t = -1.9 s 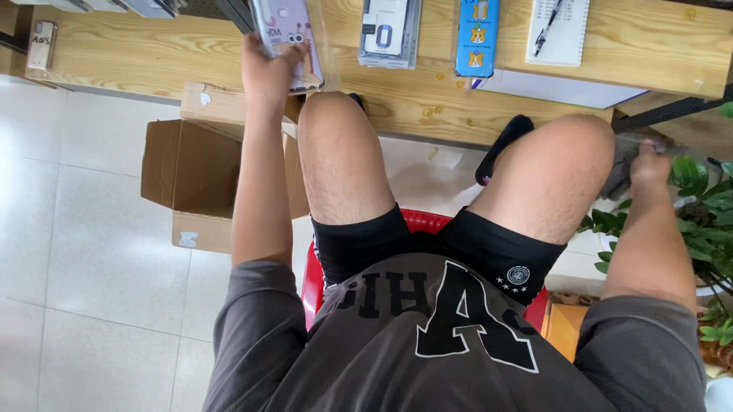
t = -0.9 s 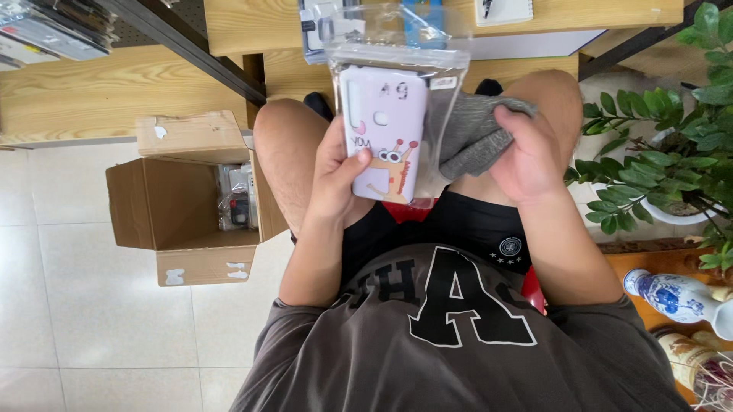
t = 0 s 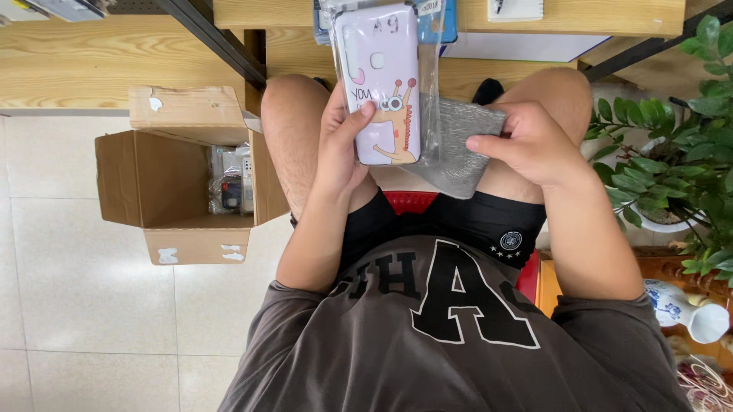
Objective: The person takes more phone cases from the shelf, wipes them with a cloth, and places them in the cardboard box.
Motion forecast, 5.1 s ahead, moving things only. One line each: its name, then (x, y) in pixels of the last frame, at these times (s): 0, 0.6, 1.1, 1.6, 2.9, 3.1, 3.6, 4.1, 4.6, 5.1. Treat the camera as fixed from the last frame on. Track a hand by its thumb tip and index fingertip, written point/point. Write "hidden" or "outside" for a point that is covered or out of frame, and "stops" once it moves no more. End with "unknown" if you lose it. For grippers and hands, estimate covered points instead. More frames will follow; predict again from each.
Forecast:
bagged purple giraffe phone cases: (384, 78) (415, 108) (420, 94) (372, 82) (406, 80) (406, 80) (400, 111) (350, 77) (335, 85) (354, 92)
gray cleaning cloth: (460, 147) (444, 77) (425, 84) (392, 160) (404, 120) (407, 119) (400, 90) (394, 154) (458, 102) (488, 91)
left hand: (373, 110)/(373, 77) (422, 157)/(411, 86) (366, 146)/(404, 112) (335, 126)/(381, 98) (400, 176)/(394, 85) (391, 177)/(389, 90) (380, 140)/(384, 87) (344, 114)/(327, 65) (340, 110)/(324, 74) (360, 115)/(349, 84)
right hand: (470, 147)/(462, 134) (451, 104)/(441, 70) (377, 170)/(387, 85) (374, 210)/(358, 176) (416, 136)/(417, 74) (404, 134)/(414, 88) (388, 108)/(377, 62) (402, 181)/(382, 156) (495, 80)/(482, 76) (530, 73)/(522, 69)

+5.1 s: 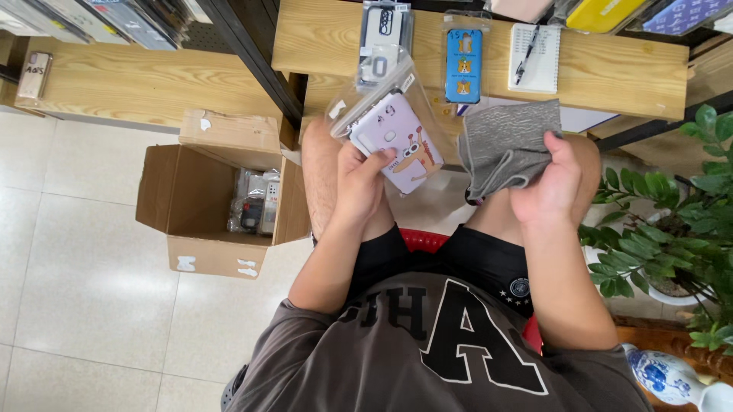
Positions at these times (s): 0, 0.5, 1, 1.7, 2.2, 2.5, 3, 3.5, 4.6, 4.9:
bagged purple giraffe phone cases: (392, 132) (386, 146) (404, 172) (389, 158) (382, 147) (381, 145) (407, 157) (388, 145) (425, 197) (426, 191)
gray cleaning cloth: (507, 147) (494, 148) (434, 120) (415, 143) (426, 185) (467, 188) (436, 140) (414, 206) (455, 134) (463, 136)
left hand: (393, 151)/(388, 124) (375, 146)/(368, 139) (407, 166)/(400, 156) (386, 159)/(378, 146) (371, 140)/(364, 126) (379, 144)/(367, 125) (375, 169)/(410, 154) (382, 152)/(380, 100) (421, 205)/(429, 150) (426, 200)/(439, 139)
right hand: (546, 135)/(539, 131) (514, 129)/(516, 129) (431, 155)/(430, 120) (409, 177)/(403, 150) (432, 212)/(421, 194) (491, 188)/(486, 177) (387, 189)/(380, 155) (408, 238)/(397, 217) (454, 162)/(444, 134) (466, 159)/(464, 124)

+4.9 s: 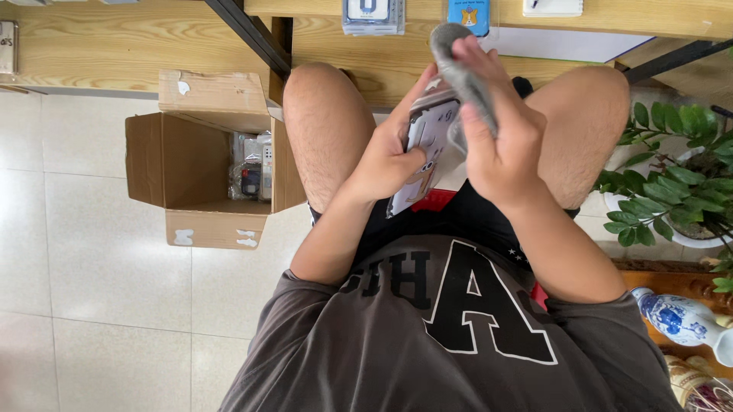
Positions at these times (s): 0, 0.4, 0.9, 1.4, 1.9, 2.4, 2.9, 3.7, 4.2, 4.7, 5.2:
bagged purple giraffe phone cases: (424, 147) (420, 157) (415, 142) (412, 140) (427, 97) (408, 75) (420, 104) (440, 89) (413, 76) (380, 81) (422, 94)
gray cleaning cloth: (460, 78) (444, 90) (507, 103) (483, 106) (450, 103) (413, 140) (444, 57) (430, 93) (407, 117) (431, 158) (446, 81)
left hand: (424, 157)/(435, 84) (423, 160)/(425, 83) (411, 150)/(412, 67) (402, 142)/(388, 58) (412, 127)/(424, 82) (344, 99)/(388, 50) (390, 134)/(435, 92) (372, 120)/(424, 90) (332, 104)/(397, 58) (378, 102)/(350, 44) (421, 140)/(408, 72)
right hand: (465, 107)/(461, 63) (448, 127)/(434, 103) (533, 96)/(519, 103) (485, 105)/(482, 81) (463, 130)/(448, 104) (389, 211)/(380, 162) (413, 102)/(429, 36) (386, 175)/(381, 109) (377, 190)/(376, 129) (434, 173)/(438, 147) (430, 125)/(434, 72)

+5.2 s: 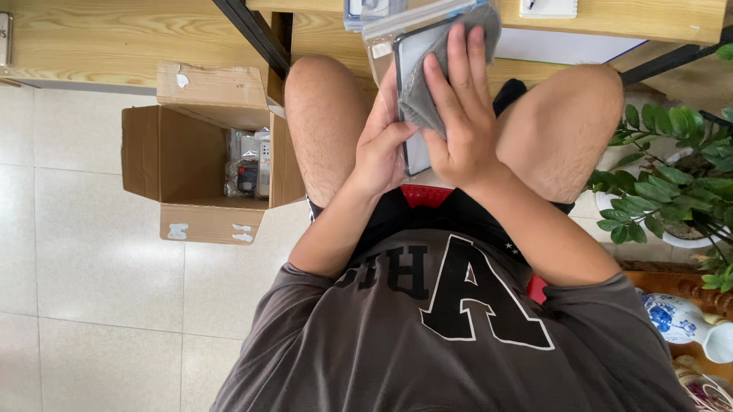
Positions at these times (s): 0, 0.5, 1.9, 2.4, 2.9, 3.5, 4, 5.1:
bagged purple giraffe phone cases: (421, 86) (447, 98) (382, 82) (414, 136) (414, 142) (412, 141) (406, 138) (416, 73)
gray cleaning cloth: (447, 71) (524, 47) (470, 151) (426, 88) (432, 78) (426, 70) (411, 88) (468, 142)
left hand: (421, 131)/(408, 65) (431, 145)/(425, 74) (370, 84)/(352, 30) (430, 150)/(428, 114) (429, 141)/(440, 125) (420, 128)/(418, 73) (381, 100)/(405, 53) (351, 18)/outside
right hand: (430, 115)/(435, 61) (533, 57)/(545, 5) (479, 151)/(472, 135) (402, 140)/(376, 103) (408, 119)/(387, 82) (422, 110)/(417, 65) (386, 142)/(374, 111) (474, 126)/(463, 119)

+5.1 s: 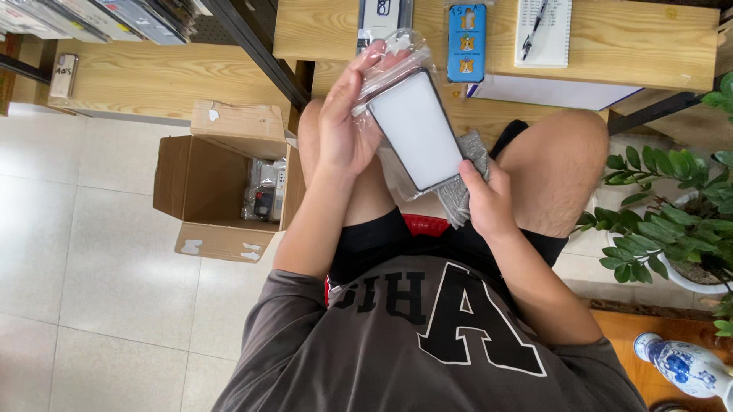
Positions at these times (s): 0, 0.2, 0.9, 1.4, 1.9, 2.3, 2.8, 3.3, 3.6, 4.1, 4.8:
bagged purple giraffe phone cases: (412, 120) (445, 93) (368, 89) (400, 111) (463, 40) (468, 30) stops
gray cleaning cloth: (464, 181) (479, 173) (478, 188) (529, 187) (511, 200) (502, 187) (486, 67) (474, 83) stops
left hand: (356, 77)/(378, 48) (379, 92)/(356, 49) (337, 88)/(395, 84) (375, 102)/(398, 107) (448, 33)/(446, 34) (455, 47)/(455, 21) (464, 75)/(454, 61) (439, 68)/(442, 60) (425, 75)/(440, 50) (436, 45)/(448, 37) (429, 48)/(451, 35)
right hand: (469, 167)/(460, 160) (488, 156)/(484, 150) (498, 177)/(490, 170) (576, 170)/(554, 158) (553, 184)/(524, 177) (545, 172)/(516, 166) (518, 83)/(522, 71) (486, 87)/(489, 76) (494, 79)/(495, 81) (501, 94)/(500, 103) (502, 88)/(515, 85)

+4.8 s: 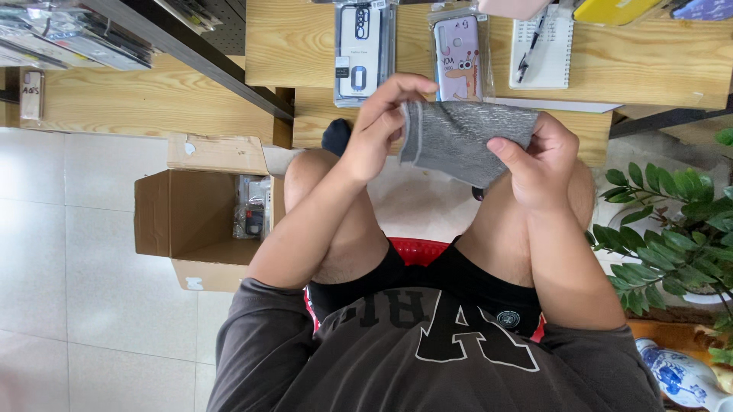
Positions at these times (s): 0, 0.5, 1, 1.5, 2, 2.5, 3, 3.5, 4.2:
gray cleaning cloth: (464, 140) (466, 150) (495, 138) (502, 137) (491, 140) (498, 146) (481, 141) (433, 160) (444, 150)
packaged clear phone case with blue trim: (362, 50) (362, 50) (360, 44) (334, 52) (255, 76) (421, 127) (397, 142) (424, 170) (435, 180)
left hand: (409, 113)/(433, 99) (447, 118)/(453, 106) (394, 68)/(334, 28) (366, 88)/(305, 40) (291, 127)/(230, 69) (394, 165)/(392, 112) (363, 164)/(404, 123) (421, 202)/(443, 184) (424, 229)/(443, 167)
right hand: (493, 143)/(508, 137) (467, 138)/(486, 138) (494, 119)/(506, 126) (504, 115)/(518, 125) (488, 120)/(505, 132) (488, 125)/(500, 133) (511, 124)/(497, 136) (431, 238)/(411, 163) (441, 171)/(473, 100)

